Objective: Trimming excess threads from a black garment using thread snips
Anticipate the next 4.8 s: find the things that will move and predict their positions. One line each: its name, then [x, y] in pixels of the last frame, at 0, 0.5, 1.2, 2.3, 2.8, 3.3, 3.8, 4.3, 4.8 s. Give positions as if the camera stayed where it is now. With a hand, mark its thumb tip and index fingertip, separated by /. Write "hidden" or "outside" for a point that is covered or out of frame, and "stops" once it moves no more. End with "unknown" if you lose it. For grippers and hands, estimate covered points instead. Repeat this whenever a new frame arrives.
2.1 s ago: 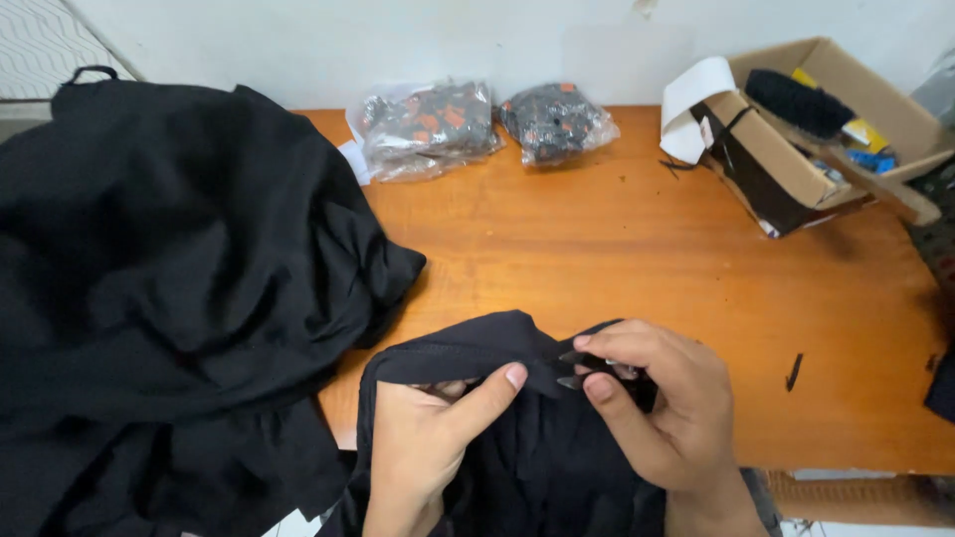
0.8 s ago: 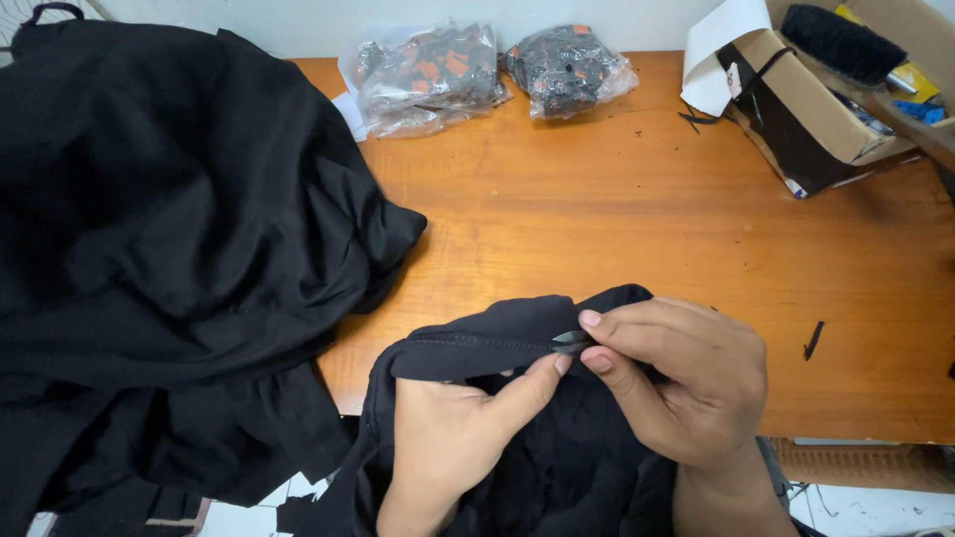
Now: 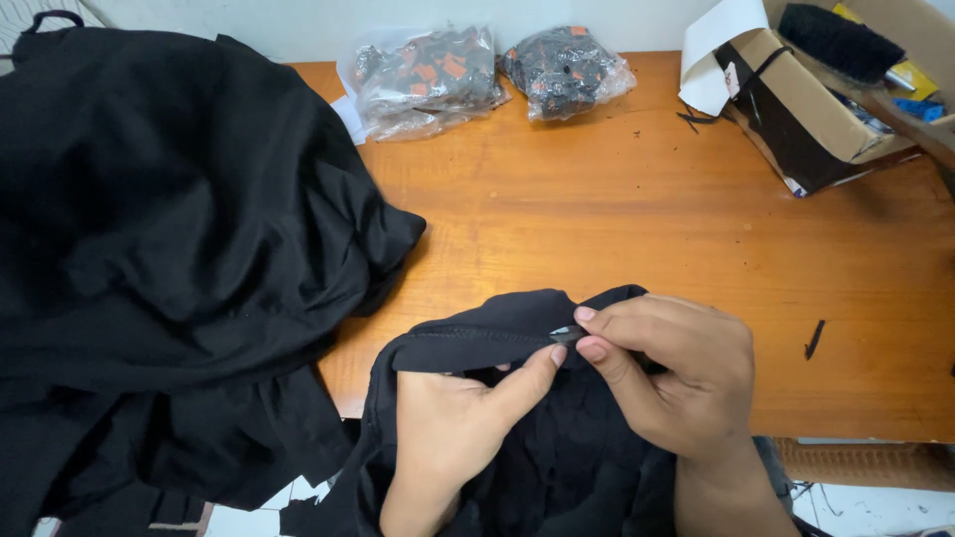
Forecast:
left hand: [556, 343]/[566, 330] [564, 341]/[570, 324] [556, 330]/[565, 309] [565, 348]/[571, 327] [559, 342]/[570, 321] [559, 340]/[574, 319] stops

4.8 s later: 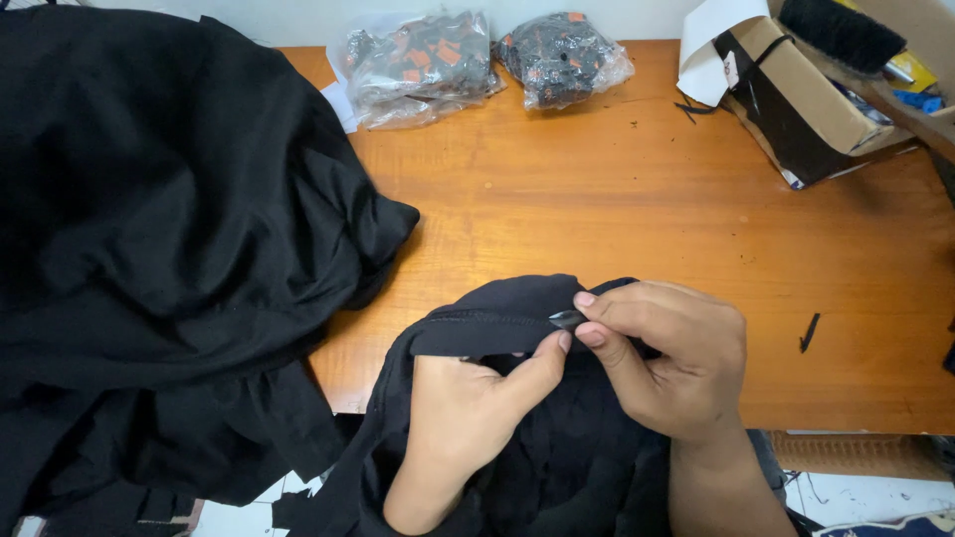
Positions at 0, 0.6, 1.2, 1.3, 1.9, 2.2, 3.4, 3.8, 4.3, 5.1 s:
black thread snips: [575, 318] [573, 321] [612, 310] [650, 300] [671, 361] [690, 301] [591, 326] stops
left hand: [561, 330]/[580, 314] [569, 333]/[580, 315] [561, 330]/[557, 331] [561, 330]/[539, 356] [504, 289]/[542, 291] [539, 315]/[536, 293] [575, 337]/[574, 309] stops
right hand: [584, 318]/[587, 328] [582, 319]/[584, 331] [607, 317]/[598, 291] [677, 316]/[622, 279] [639, 289]/[621, 308] [740, 390]/[631, 275] [597, 332]/[606, 321] [600, 331]/[607, 325] [596, 329]/[603, 327] [595, 328]/[600, 331]

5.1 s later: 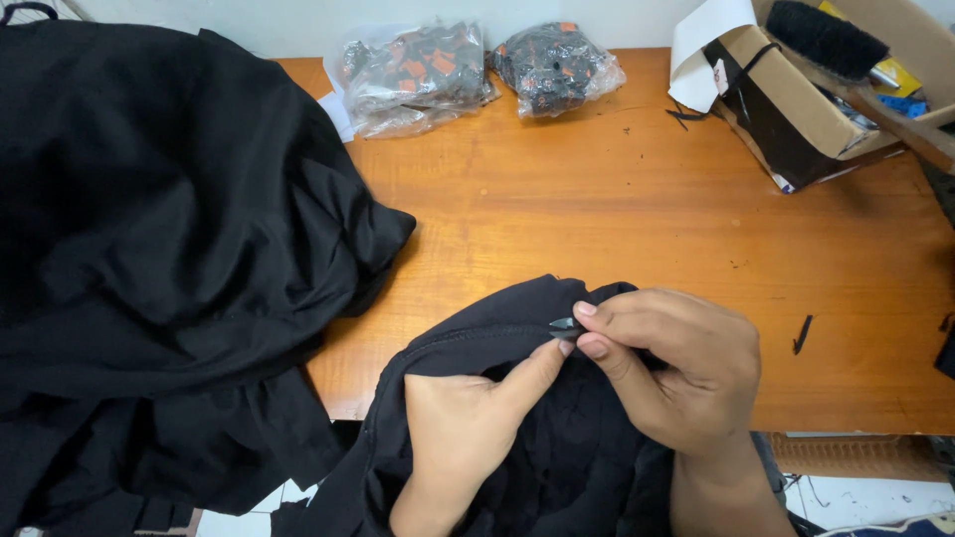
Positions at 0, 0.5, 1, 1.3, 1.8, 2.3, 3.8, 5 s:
black thread snips: [575, 327] [575, 326] [568, 327] [571, 327] [563, 329] [573, 330] [613, 317] [577, 336]
left hand: [564, 335]/[566, 310] [559, 333]/[564, 317] [554, 331]/[567, 317] [562, 333]/[564, 308] [567, 333]/[566, 304] [569, 335]/[574, 313] [573, 344]/[574, 307] [569, 346]/[583, 322]
right hand: [582, 330]/[588, 333] [583, 328]/[585, 330] [580, 327]/[586, 334] [584, 328]/[586, 330] [570, 331]/[576, 338] [584, 330]/[587, 336] [620, 321]/[625, 306] [586, 342]/[598, 336]

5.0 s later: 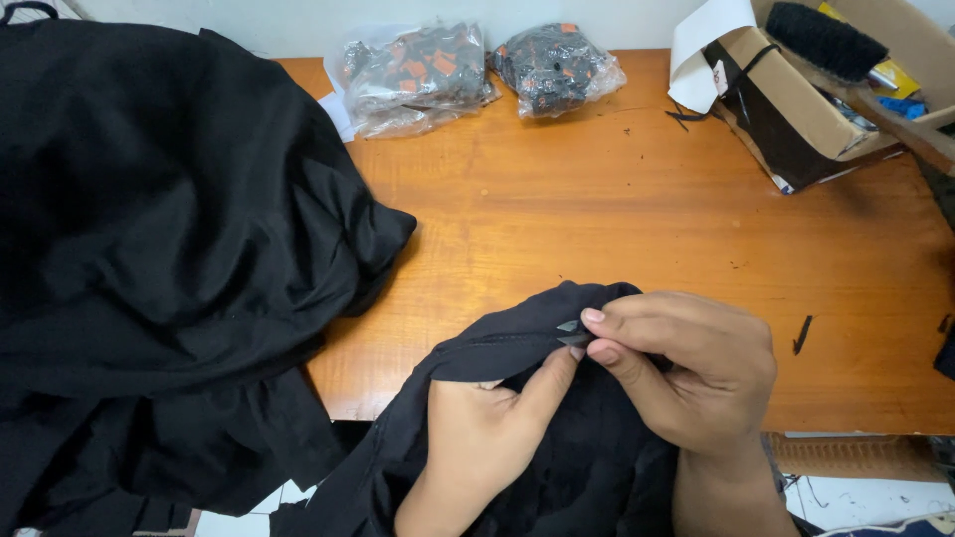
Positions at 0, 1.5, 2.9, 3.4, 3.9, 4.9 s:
black thread snips: [580, 333] [579, 336] [581, 336] [573, 340] [573, 345] [658, 339]
left hand: [572, 343]/[587, 318] [580, 343]/[594, 317] [579, 343]/[596, 333] [574, 345]/[591, 327] [576, 345]/[593, 335] [595, 347]/[611, 325]
right hand: [589, 339]/[601, 333] [587, 337]/[594, 338] [594, 337]/[595, 336] [580, 345]/[587, 339] [584, 345]/[583, 334] [586, 353]/[587, 304]

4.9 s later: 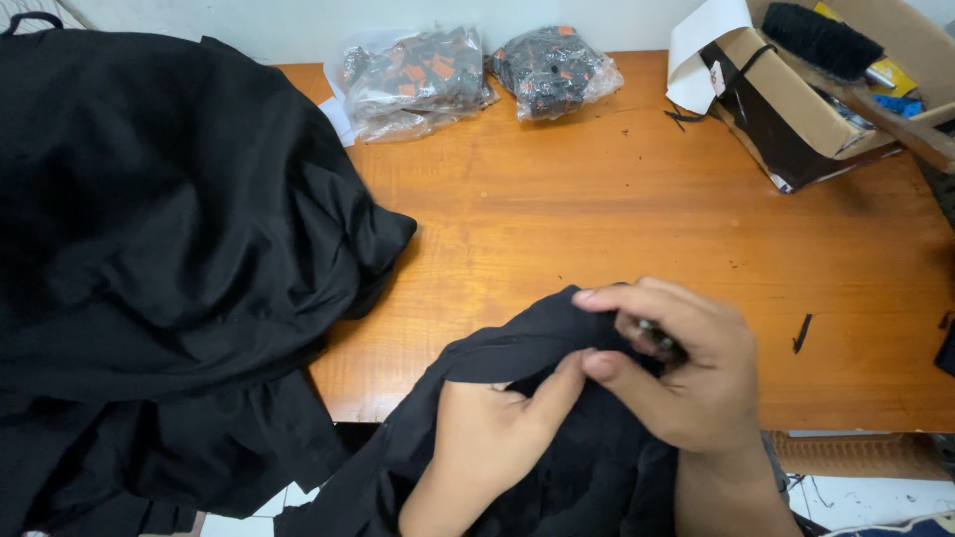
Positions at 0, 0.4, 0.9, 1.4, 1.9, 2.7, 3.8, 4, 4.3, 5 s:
black garment: [570, 430] [575, 425] [556, 429] [552, 444] [525, 425] [503, 437] [536, 433] [542, 432] stops
black thread snips: [654, 337] [661, 350] [745, 358] [630, 404] [643, 361] [643, 365] [570, 351] stops
left hand: [590, 346]/[607, 324] [576, 342]/[592, 330] [581, 355]/[586, 370] [578, 370]/[584, 356] [496, 355]/[489, 318] [514, 359]/[426, 423] [542, 368]/[558, 347] [545, 371]/[563, 356] [545, 369]/[565, 350] [546, 370]/[564, 359]
right hand: [582, 352]/[583, 304] [607, 312]/[605, 319] [694, 330]/[691, 313] [591, 445]/[551, 336] [617, 302]/[584, 308] [652, 386]/[596, 342] [577, 348]/[578, 340] [577, 346]/[579, 338] [579, 345]/[582, 346] [576, 344]/[579, 354]

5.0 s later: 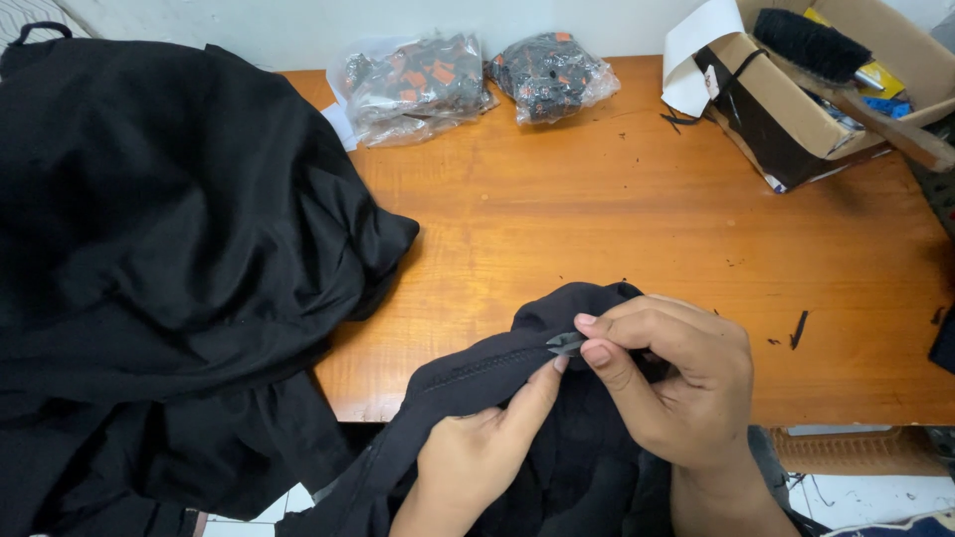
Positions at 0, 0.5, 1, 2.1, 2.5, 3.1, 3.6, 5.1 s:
black thread snips: [575, 343] [575, 342] [572, 343] [569, 347] [565, 351] [563, 354] [563, 353] [556, 357]

